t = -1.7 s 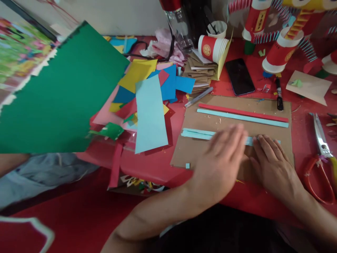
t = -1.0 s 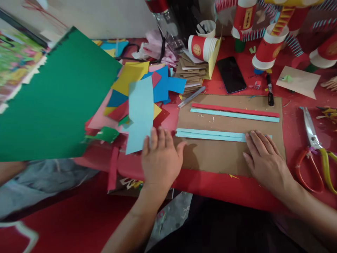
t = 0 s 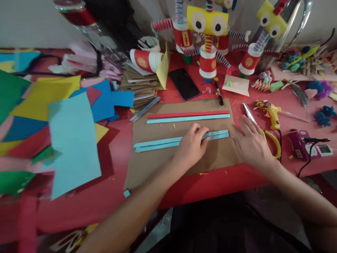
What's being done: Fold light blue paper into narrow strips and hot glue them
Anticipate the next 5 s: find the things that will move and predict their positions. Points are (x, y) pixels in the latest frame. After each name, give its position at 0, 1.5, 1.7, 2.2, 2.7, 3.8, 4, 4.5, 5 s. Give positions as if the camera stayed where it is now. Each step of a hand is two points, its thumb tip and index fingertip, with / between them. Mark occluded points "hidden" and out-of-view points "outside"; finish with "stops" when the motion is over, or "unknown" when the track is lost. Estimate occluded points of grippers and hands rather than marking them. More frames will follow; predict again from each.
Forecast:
light blue folded paper strip: (182, 141) (184, 142) (183, 142) (179, 147) (180, 149) (178, 148) stops
yellow hot glue gun: (271, 112) (271, 112) (271, 112) (273, 112) (267, 119) (241, 141) (239, 143) (254, 135) (267, 113)
left hand: (205, 136)/(208, 134) (210, 140)/(215, 141) (211, 141)/(214, 140) (207, 134)/(214, 134) (208, 134)/(214, 133) (209, 133)/(214, 133) (209, 133)/(214, 133) (209, 133)/(214, 133) (209, 137)/(215, 137)
right hand: (231, 134)/(228, 128) (227, 140)/(222, 139) (233, 141)/(226, 139) (269, 122)/(274, 120) (266, 120)/(265, 121) (237, 148)/(238, 134) (238, 148)/(237, 136) (247, 140)/(251, 133) (269, 117)/(274, 112)

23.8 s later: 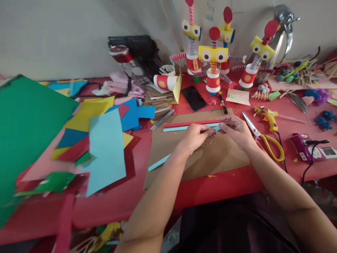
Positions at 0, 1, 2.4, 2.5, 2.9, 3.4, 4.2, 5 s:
light blue folded paper strip: (190, 145) (191, 145) (204, 145) (205, 143) (214, 139) (219, 137) (226, 126) (209, 135)
left hand: (218, 130)/(216, 135) (218, 134)/(215, 137) (218, 135)/(215, 138) (219, 136)/(216, 138) (220, 138)/(218, 140) (225, 138)/(222, 142) (223, 144)/(222, 131) (210, 136)/(214, 134)
right hand: (217, 126)/(219, 125) (215, 129)/(217, 132) (218, 123)/(221, 129) (217, 124)/(221, 130) (224, 118)/(227, 124) (226, 117)/(229, 122) (225, 117)/(226, 124) (268, 125)/(278, 125)

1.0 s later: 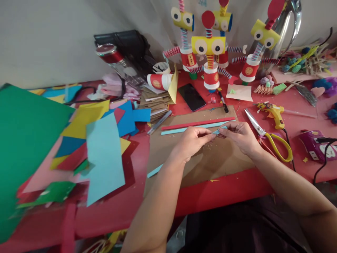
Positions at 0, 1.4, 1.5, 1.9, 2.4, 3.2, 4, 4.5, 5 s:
light blue folded paper strip: (190, 149) (204, 148) (205, 146) (214, 141) (220, 138) (228, 126) (210, 135) (207, 137) (206, 138)
yellow hot glue gun: (274, 112) (274, 112) (274, 112) (274, 112) (274, 112) (274, 112) (274, 112) (297, 106) (262, 142)
left hand: (219, 136)/(216, 138) (219, 136)/(216, 140) (220, 137)/(217, 140) (221, 138)/(219, 142) (226, 139)/(224, 143) (225, 146)/(223, 131) (210, 137)/(215, 134) (196, 148)/(196, 141) (193, 146)/(194, 144)
right hand: (216, 130)/(218, 133) (219, 124)/(222, 130) (217, 125)/(222, 131) (225, 118)/(229, 123) (227, 116)/(230, 121) (226, 116)/(228, 124) (274, 122)/(285, 121) (280, 125)/(282, 120) (248, 154)/(248, 147)

